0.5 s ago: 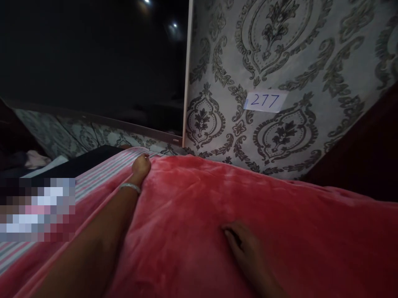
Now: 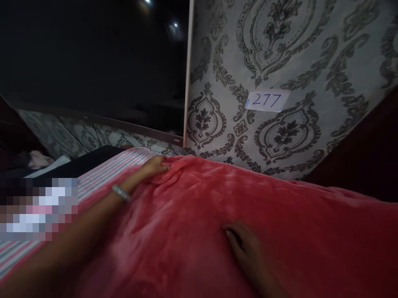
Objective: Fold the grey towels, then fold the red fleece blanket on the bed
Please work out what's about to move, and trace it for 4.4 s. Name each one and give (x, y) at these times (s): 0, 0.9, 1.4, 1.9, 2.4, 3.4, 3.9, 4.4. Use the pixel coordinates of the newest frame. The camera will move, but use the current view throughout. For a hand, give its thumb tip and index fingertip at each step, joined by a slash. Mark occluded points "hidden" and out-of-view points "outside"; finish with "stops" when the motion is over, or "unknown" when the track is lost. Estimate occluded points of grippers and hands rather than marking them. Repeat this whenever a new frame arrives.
red fleece blanket: (239, 219) (238, 220) (237, 220) (242, 221) (251, 263) outside outside outside
right hand: (229, 230)/(221, 231) (229, 230)/(221, 231) (229, 229)/(221, 230) (230, 230)/(222, 229) (229, 231)/(221, 229) outside outside outside

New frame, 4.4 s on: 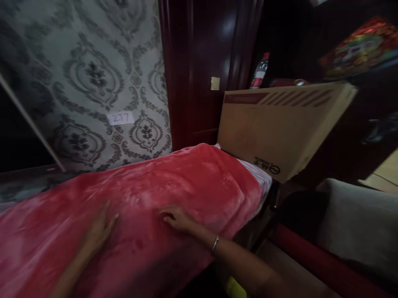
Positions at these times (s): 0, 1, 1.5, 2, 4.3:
red fleece blanket: (140, 219) (154, 197) (153, 198) (154, 198) (166, 191)
right hand: (168, 216)/(159, 213) (236, 175)/(236, 172) (256, 164)/(259, 165) (266, 175)/(270, 174) (217, 148)/(218, 147)

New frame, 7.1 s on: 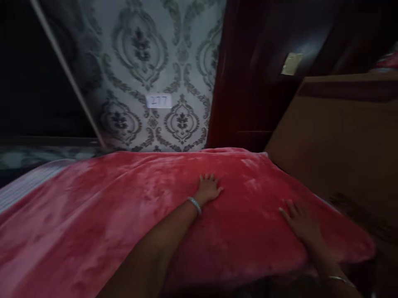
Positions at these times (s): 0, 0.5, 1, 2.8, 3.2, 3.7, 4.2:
red fleece blanket: (180, 211) (180, 211) (180, 211) (142, 211) (158, 220) (180, 229) (179, 239)
left hand: (222, 189)/(219, 180) (115, 240)/(119, 220) (60, 237)/(72, 222) outside/(13, 234) outside outside outside

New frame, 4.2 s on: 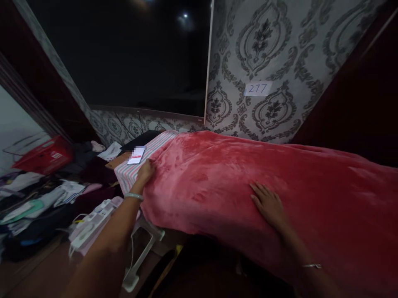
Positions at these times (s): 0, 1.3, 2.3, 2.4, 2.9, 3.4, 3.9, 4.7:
red fleece blanket: (261, 199) (259, 199) (261, 193) (259, 192) (260, 190) (261, 193) (267, 197) (265, 201)
left hand: (153, 165)/(151, 162) (158, 160)/(157, 162) (158, 170)/(162, 165) (158, 171)/(163, 165) (159, 168)/(162, 163) (160, 159)/(161, 159) (151, 154)/(152, 154) (146, 148)/(144, 148)
right hand: (253, 194)/(250, 184) (246, 191)/(243, 191) (245, 192)/(243, 187) (245, 192)/(243, 188) (245, 187)/(244, 189) (250, 181)/(246, 182) (251, 180)/(245, 177) (258, 187)/(252, 185)

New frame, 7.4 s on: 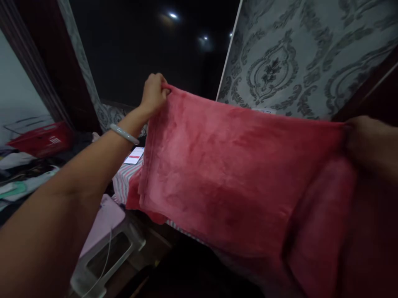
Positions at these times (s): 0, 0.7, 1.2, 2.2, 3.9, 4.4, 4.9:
red fleece blanket: (255, 186) (236, 187) (240, 192) (251, 211) (247, 195) (240, 197) (231, 200)
left hand: (172, 86)/(169, 87) (182, 136)/(183, 134) (170, 156)/(170, 157) (156, 175)/(153, 178) unknown
right hand: (342, 123)/(342, 125) (263, 152)/(264, 157) (229, 187)/(224, 181) (244, 206)/(236, 207) (259, 158)/(251, 151) (209, 207)/(203, 197) (212, 213)/(204, 207)

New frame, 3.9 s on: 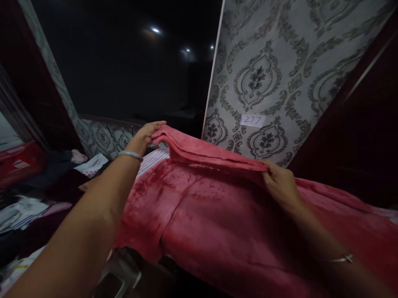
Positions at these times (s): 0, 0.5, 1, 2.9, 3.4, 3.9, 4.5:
red fleece blanket: (255, 215) (247, 217) (236, 218) (277, 213) (241, 200) (252, 205) (239, 206)
right hand: (262, 171)/(251, 163) (213, 231)/(204, 219) (217, 240)/(208, 232) outside (236, 231)/(233, 224) (271, 244)/(273, 230) outside

